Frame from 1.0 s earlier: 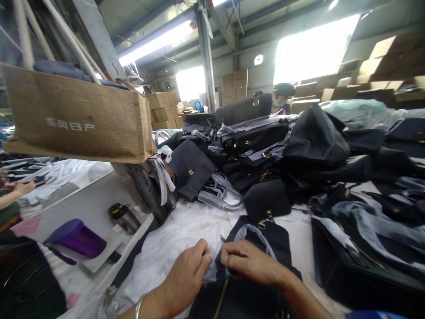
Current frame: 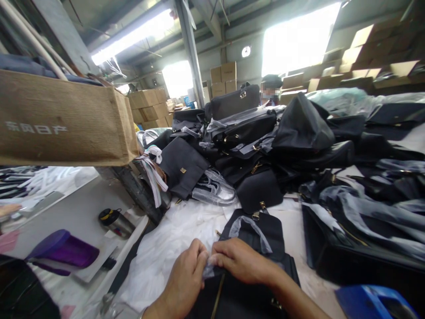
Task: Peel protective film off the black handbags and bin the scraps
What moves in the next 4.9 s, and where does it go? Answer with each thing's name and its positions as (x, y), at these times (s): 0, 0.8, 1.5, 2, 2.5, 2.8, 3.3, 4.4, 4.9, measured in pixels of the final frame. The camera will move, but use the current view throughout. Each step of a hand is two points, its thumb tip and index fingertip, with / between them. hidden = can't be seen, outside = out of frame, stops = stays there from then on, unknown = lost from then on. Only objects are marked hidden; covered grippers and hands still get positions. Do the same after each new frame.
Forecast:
black handbag with gold zipper: (244, 284) (245, 281) (246, 282) (245, 283) (239, 288) (240, 289) (244, 288) (240, 304) (251, 292)
long translucent protective film sleeve: (209, 269) (215, 260) (222, 256) (227, 256) (203, 288) (203, 289) (203, 292) (193, 311) outside
left hand: (205, 250)/(206, 263) (212, 244)/(213, 254) (221, 239)/(222, 248) (232, 235)/(232, 241) (218, 227)/(222, 238) (228, 245)/(225, 265) (236, 256)/(228, 267) (241, 251)/(241, 257) unknown
right hand: (212, 258)/(222, 266) (221, 238)/(217, 237) (226, 234)/(223, 235) (231, 225)/(225, 229) (221, 240)/(223, 245) (225, 235)/(226, 246) (239, 233)/(234, 237) (251, 293)/(230, 268) (221, 282)/(210, 277)

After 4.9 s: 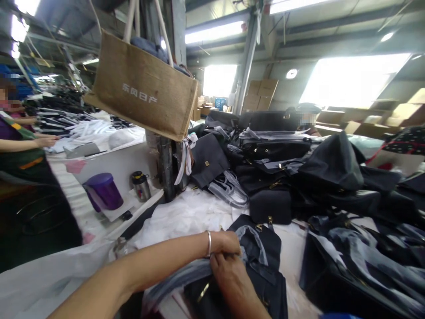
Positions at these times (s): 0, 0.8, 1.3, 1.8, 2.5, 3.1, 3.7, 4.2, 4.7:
black handbag with gold zipper: (249, 279) (231, 275) (246, 281) (247, 263) (242, 267) (243, 266) (244, 270) (258, 253) (249, 247)
long translucent protective film sleeve: (183, 279) (232, 192) (261, 207) (262, 207) (252, 206) (250, 207) (256, 209) (265, 218) (267, 231)
right hand: (225, 262)/(215, 255) (275, 251)/(270, 255) (282, 247)/(275, 252) (274, 222)/(269, 219) (254, 247)/(260, 232) (256, 244)/(252, 252) (260, 244)/(256, 250) (284, 238)/(276, 236) (264, 214)/(266, 218)

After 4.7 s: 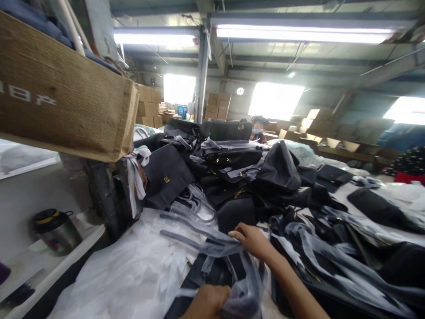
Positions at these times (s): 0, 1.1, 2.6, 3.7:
black handbag with gold zipper: (219, 284) outside outside (220, 293)
long translucent protective film sleeve: (236, 255) (223, 235) (238, 255) (229, 235)
left hand: (233, 314)/(234, 315) (230, 251)/(230, 256) (241, 291)/(237, 304) (237, 253)/(236, 267)
right hand: (231, 235)/(233, 238) (228, 291)/(225, 291) (252, 252)/(246, 261) (233, 285)/(227, 275)

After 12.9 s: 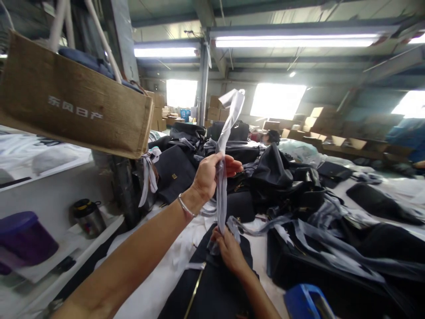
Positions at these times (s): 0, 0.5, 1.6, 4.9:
long translucent protective film sleeve: (221, 168) (229, 207) (231, 202) (240, 210)
left hand: (223, 155)/(233, 161) (220, 172)/(226, 178) (210, 261)/(219, 250) outside
right hand: (216, 235)/(214, 237) (223, 244)/(223, 243) (226, 222)/(228, 225) unknown

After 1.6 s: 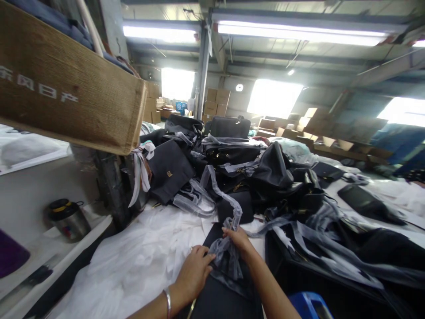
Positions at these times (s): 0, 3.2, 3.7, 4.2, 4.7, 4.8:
black handbag with gold zipper: (219, 291) hidden outside outside outside outside
long translucent protective film sleeve: (231, 204) (240, 213) stops
left hand: (209, 270)/(218, 257) outside unknown

